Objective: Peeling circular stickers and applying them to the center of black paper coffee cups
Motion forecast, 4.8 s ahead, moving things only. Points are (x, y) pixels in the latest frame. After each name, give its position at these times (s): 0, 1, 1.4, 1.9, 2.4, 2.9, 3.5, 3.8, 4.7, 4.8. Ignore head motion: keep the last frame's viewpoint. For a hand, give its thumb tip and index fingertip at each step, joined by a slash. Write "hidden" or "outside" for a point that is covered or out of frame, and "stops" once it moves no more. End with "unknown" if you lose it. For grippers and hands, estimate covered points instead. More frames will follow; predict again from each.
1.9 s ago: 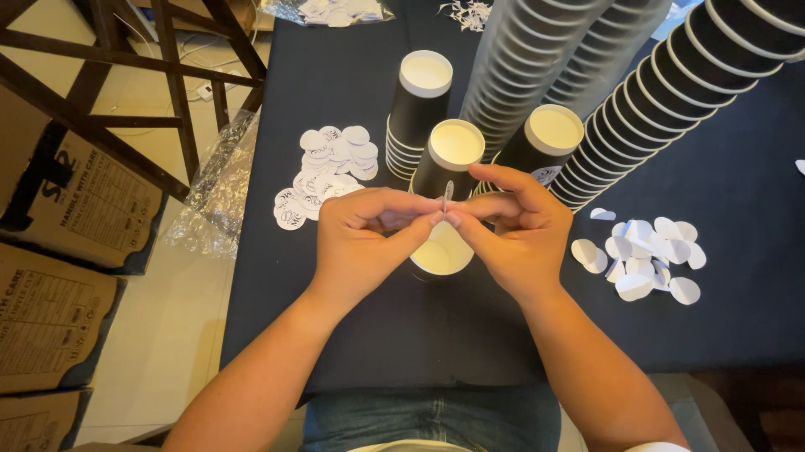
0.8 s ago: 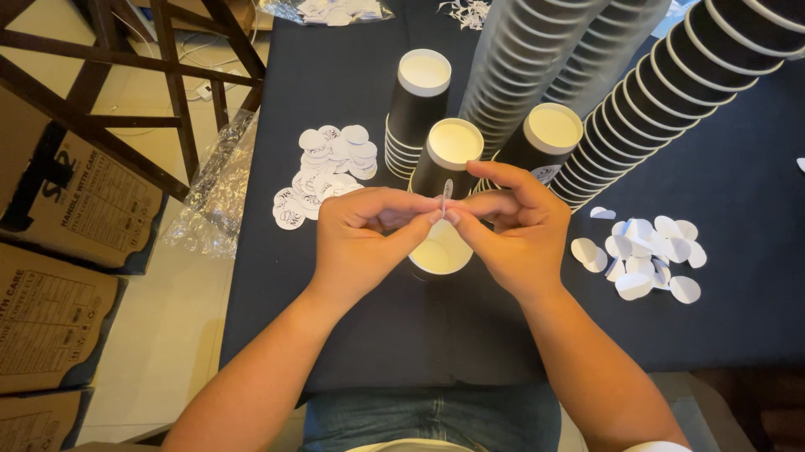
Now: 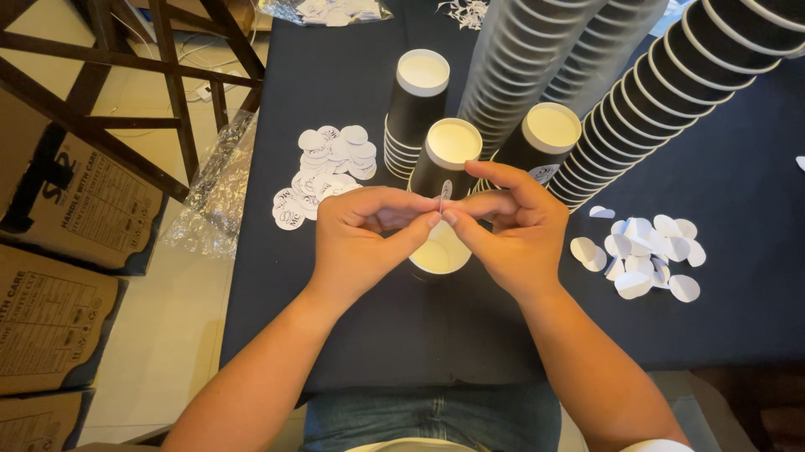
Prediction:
left hand: (437, 221)/(436, 203) (437, 220)/(436, 204) (433, 217)/(435, 201) (440, 221)/(436, 201) (424, 208)/(421, 189) (425, 209)/(415, 190) (434, 214)/(432, 166) (431, 213)/(441, 187) (432, 197)/(424, 186) (435, 202)/(425, 188)
right hand: (446, 213)/(468, 164) (446, 212)/(471, 161) (447, 215)/(469, 163) (446, 214)/(471, 156) (445, 214)/(476, 148) (424, 236)/(472, 170) (451, 206)/(489, 158) (459, 202)/(502, 140) (447, 206)/(484, 133) (444, 204)/(486, 137)

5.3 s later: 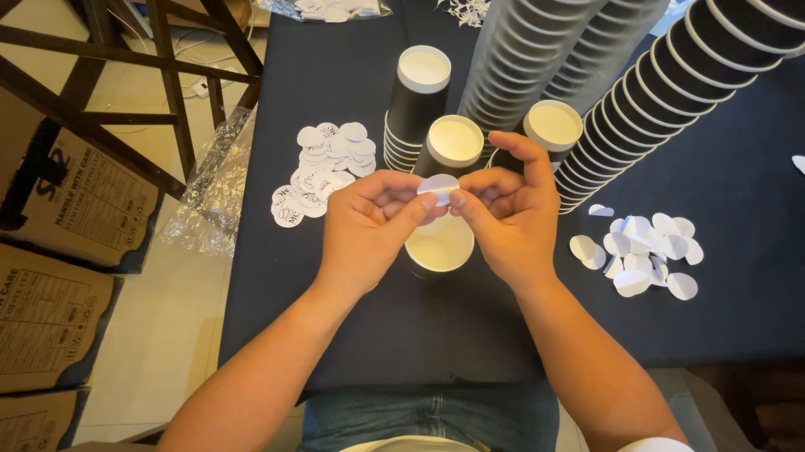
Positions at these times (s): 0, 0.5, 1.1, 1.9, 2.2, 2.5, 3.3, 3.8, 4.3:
round white MC logo sticker: (438, 190) (438, 189) (436, 190) (437, 199) (441, 204) (442, 206) (439, 210) (439, 203) (440, 202)
left hand: (440, 199)/(432, 184) (438, 202)/(431, 181) (440, 203)/(433, 187) (435, 210)/(435, 206) (439, 213)/(441, 213) (440, 213)/(442, 217) (429, 211)/(438, 212) (419, 209)/(438, 201) (432, 205)/(441, 209)
right hand: (456, 195)/(497, 135) (450, 198)/(496, 134) (446, 200)/(497, 132) (441, 210)/(484, 140) (447, 210)/(485, 142) (445, 214)/(487, 150) (456, 207)/(502, 144) (446, 205)/(494, 141) (446, 206)/(492, 141)

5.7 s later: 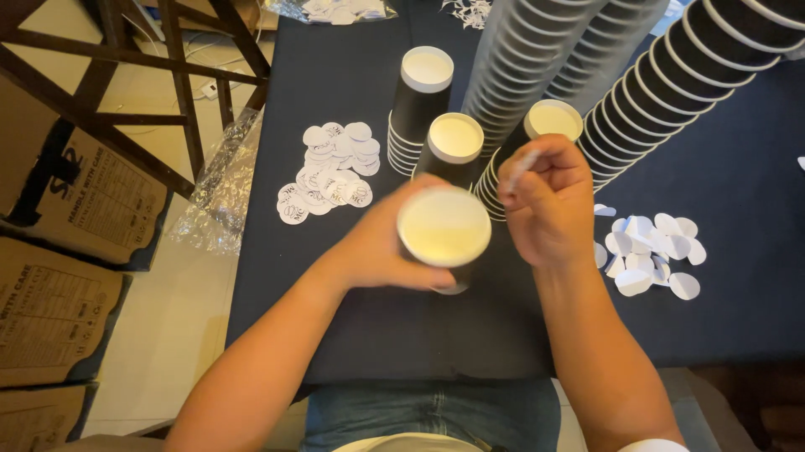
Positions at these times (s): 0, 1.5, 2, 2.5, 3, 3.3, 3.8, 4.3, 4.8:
round white MC logo sticker: (522, 168) (454, 207) (450, 205) (448, 203) (446, 201) (446, 201) (445, 203) (438, 207) (489, 252)
black paper coffee cup: (445, 239) (423, 190) (423, 187) (427, 185) (423, 183) (424, 183) (422, 184) (420, 187) (476, 230)
left hand: (451, 288)/(452, 190) (409, 181)/(429, 155) (403, 178)/(427, 152) (418, 208)/(422, 149) (417, 199)/(424, 144) (421, 199)/(425, 146) (448, 221)/(418, 142) (432, 204)/(419, 142) (482, 248)/(473, 186)
right hand: (519, 178)/(533, 153) (454, 211)/(471, 185) (454, 208)/(470, 185) (451, 207)/(468, 185) (447, 204)/(462, 183) (448, 205)/(463, 184) (443, 206)/(462, 187) (456, 205)/(462, 184) (511, 243)/(520, 237)

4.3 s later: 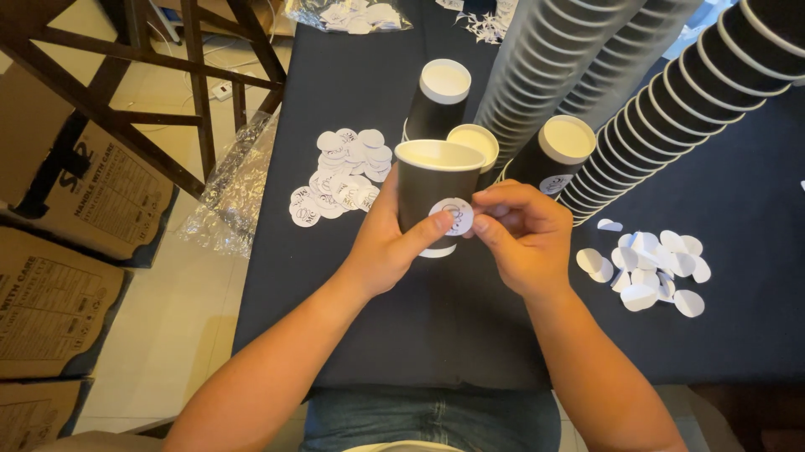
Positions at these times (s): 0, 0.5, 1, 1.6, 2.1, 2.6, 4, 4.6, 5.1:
round white MC logo sticker: (452, 217) (501, 263) (609, 299) (608, 269) (595, 251) (626, 252) (567, 178) hidden hidden
black paper coffee cup: (436, 197) (491, 241) (620, 279) (612, 251) (601, 233) (592, 213) (567, 139) stops
black paper coffee cup: (474, 143) (474, 143) (474, 143) (474, 143) (474, 143) (474, 143) (494, 185) (630, 160) (571, 222)
white sticker backing paper: hidden (531, 255) (680, 279) hidden hidden hidden hidden hidden hidden
left hand: (448, 214)/(436, 153) (495, 259)/(488, 198) (631, 307)/(629, 252) (588, 235)/(605, 212) (577, 217)/(601, 192) (635, 269)/(579, 174) (492, 244)/(462, 159) (480, 218)/(450, 158) (406, 164)/(397, 146)
right hand: (470, 216)/(476, 195) (523, 255)/(532, 250) (703, 282)/(699, 267) (675, 288)/(664, 217) (648, 246)/(619, 189) (620, 267)/(593, 209) (449, 212)/(516, 133) (657, 184)/(707, 95) (610, 271)/(625, 211)

